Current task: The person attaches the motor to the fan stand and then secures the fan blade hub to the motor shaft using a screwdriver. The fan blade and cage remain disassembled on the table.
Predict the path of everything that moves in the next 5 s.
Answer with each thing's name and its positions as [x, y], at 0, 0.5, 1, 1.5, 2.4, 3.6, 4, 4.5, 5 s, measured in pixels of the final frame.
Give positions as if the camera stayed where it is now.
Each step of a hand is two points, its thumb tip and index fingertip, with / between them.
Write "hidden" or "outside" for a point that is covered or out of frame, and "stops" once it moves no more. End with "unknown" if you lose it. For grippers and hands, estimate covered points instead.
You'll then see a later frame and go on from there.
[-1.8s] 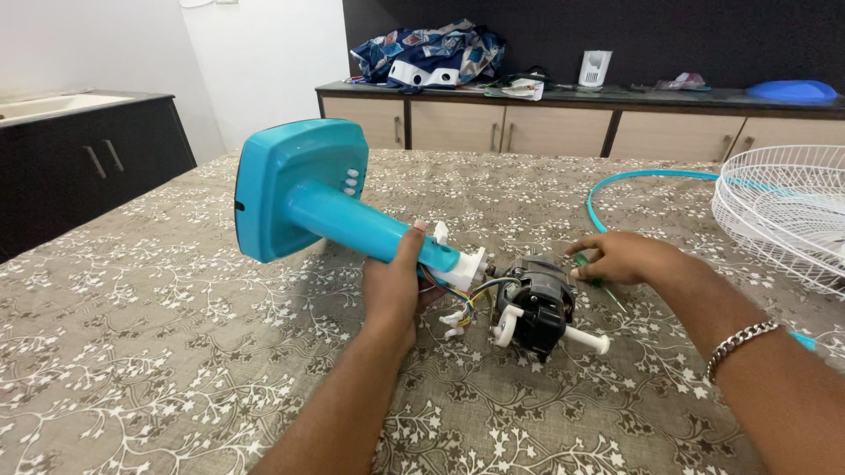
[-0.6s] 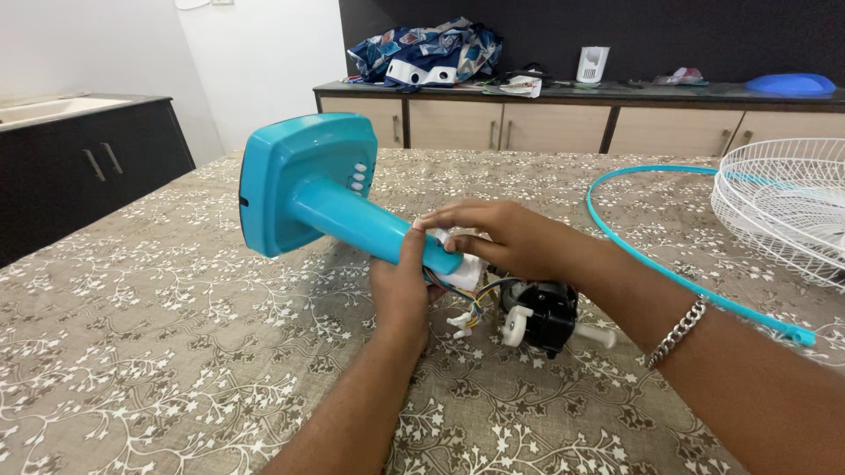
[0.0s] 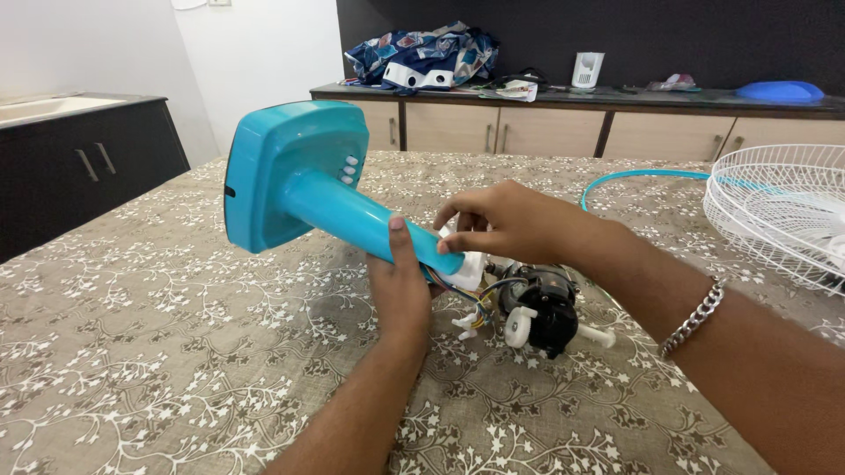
left hand: [392, 223]/[398, 227] [394, 231]/[399, 224] [402, 228]/[401, 222] [403, 223]/[395, 220] [408, 224]/[397, 224] stops
right hand: [443, 248]/[436, 228] [429, 238]/[434, 217] [430, 226]/[439, 216] [441, 234]/[447, 227] [450, 220]/[476, 227] [437, 212]/[481, 232] [442, 237]/[439, 210] [435, 231]/[466, 249] [449, 238]/[433, 215]

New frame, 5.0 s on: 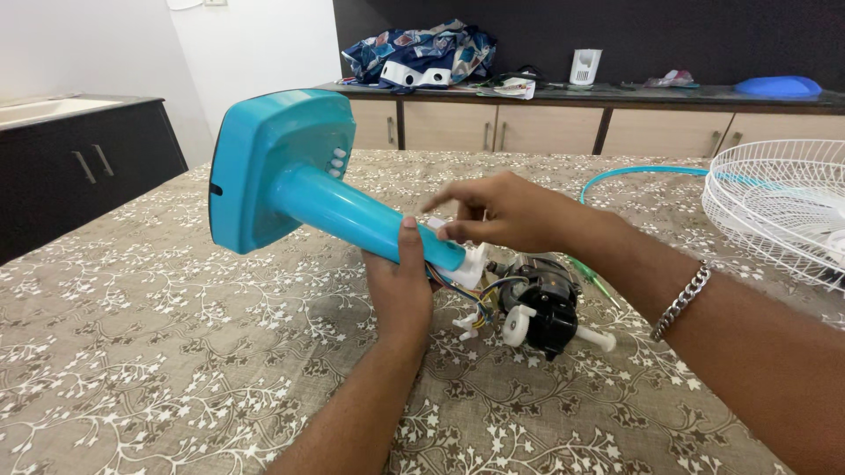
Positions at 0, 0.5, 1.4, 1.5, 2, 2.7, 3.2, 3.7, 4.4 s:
turquoise fan stand with motor: [338, 211] [338, 212] [339, 212] [340, 211] [341, 210] [342, 214] [346, 229] [347, 240] [343, 250]
left hand: [405, 224]/[394, 221] [407, 222]/[395, 223] [409, 224]/[400, 223] [411, 226]/[403, 224] [409, 222]/[398, 221] [403, 222]/[399, 226] [412, 230]/[401, 235] [413, 237]/[441, 241] [409, 231]/[438, 223]
right hand: [445, 235]/[429, 212] [437, 232]/[465, 245] [436, 238]/[456, 228] [432, 227]/[448, 229] [438, 242]/[446, 224] [464, 199]/[478, 254] [588, 247]/[602, 258] [587, 267]/[569, 276] [572, 247]/[565, 232]

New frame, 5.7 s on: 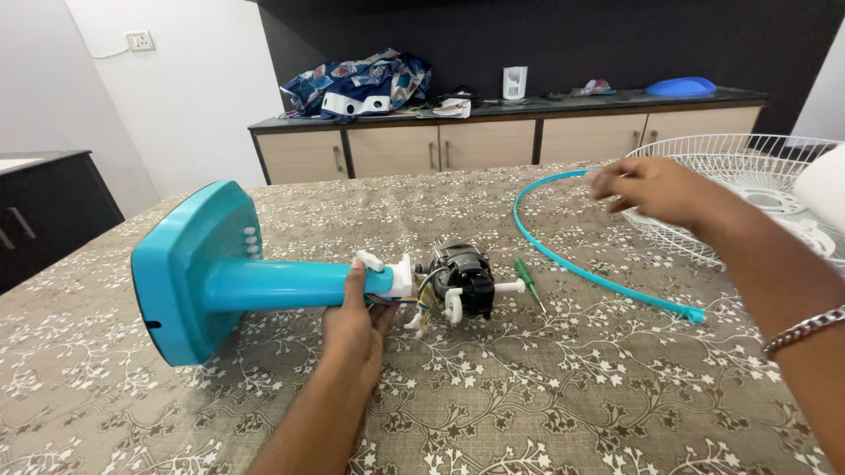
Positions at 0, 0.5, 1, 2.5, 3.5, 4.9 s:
turquoise fan stand with motor: [281, 284] [270, 281] [266, 282] [254, 281] [260, 284] [253, 283]
white plastic motor housing: [825, 189] hidden hidden [787, 198] hidden hidden
left hand: [356, 265]/[366, 271] [340, 266]/[351, 275] [342, 259]/[363, 276] [302, 260]/[363, 263] [348, 257]/[367, 290] [385, 320]/[376, 255]

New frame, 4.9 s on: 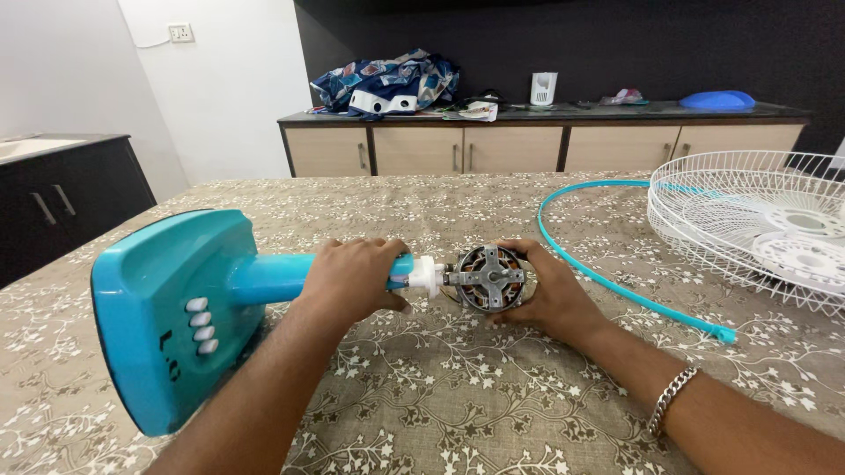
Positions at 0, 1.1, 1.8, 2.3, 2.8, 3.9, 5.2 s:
left hand: [406, 321]/[400, 256] [414, 301]/[391, 251] [406, 292]/[392, 253] [399, 304]/[392, 271] [398, 314]/[390, 280] [407, 302]/[397, 264] [493, 314]/[455, 238]

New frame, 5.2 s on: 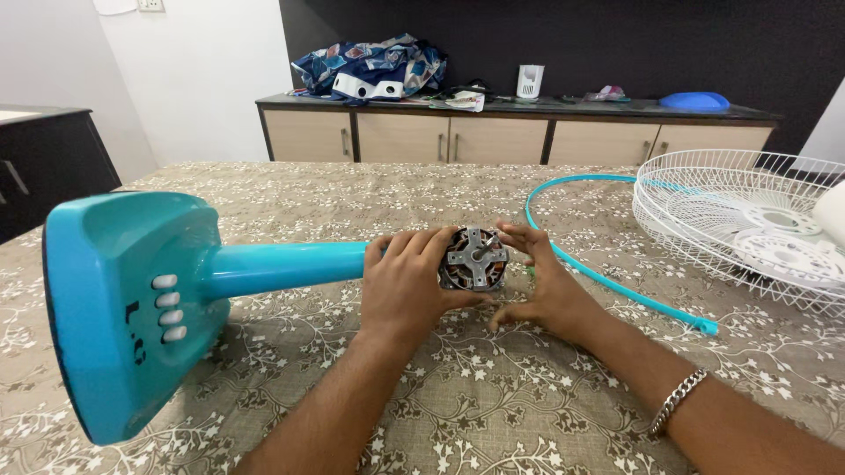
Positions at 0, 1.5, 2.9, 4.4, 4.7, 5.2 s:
round white slotted motor cover: [786, 255] [783, 257] [488, 232] [485, 260] [484, 258] [491, 264]
left hand: [484, 306]/[450, 226] [489, 309]/[450, 228] [483, 310]/[443, 242] [474, 325]/[465, 193] [473, 313]/[467, 221] [490, 253]/[476, 230]
right hand: [490, 320]/[506, 228] [749, 258]/[791, 238] [517, 208]/[502, 206] [489, 237]/[480, 219] stops

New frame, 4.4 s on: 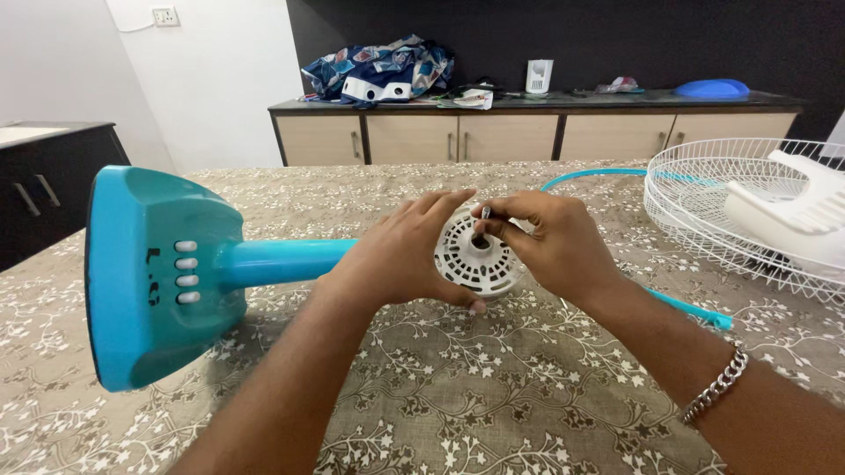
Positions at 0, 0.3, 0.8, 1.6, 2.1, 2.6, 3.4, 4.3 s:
turquoise fan stand with motor: [271, 261] [272, 262] [278, 261] [278, 261] [274, 262] [273, 263] [271, 262] [311, 257]
round white slotted motor cover: [478, 251] [475, 249] [480, 256] [480, 251] [482, 251] [482, 251] [485, 254] [513, 259]
white plastic motor housing: [792, 211] [792, 211] [792, 211] [828, 210] [842, 225] stops
left hand: [478, 318]/[466, 187] [477, 306]/[469, 214] [492, 245]/[478, 223] [494, 238]/[478, 224] [494, 242]/[479, 231] [492, 244]/[482, 233] [501, 246]/[484, 235] [524, 240]/[504, 231]
right hand: [491, 229]/[481, 212] [488, 230]/[478, 212] [490, 229]/[484, 210] [799, 215]/[819, 160] [637, 257]/[621, 245] [642, 267]/[631, 260] [612, 207]/[603, 233] [552, 230]/[529, 234]

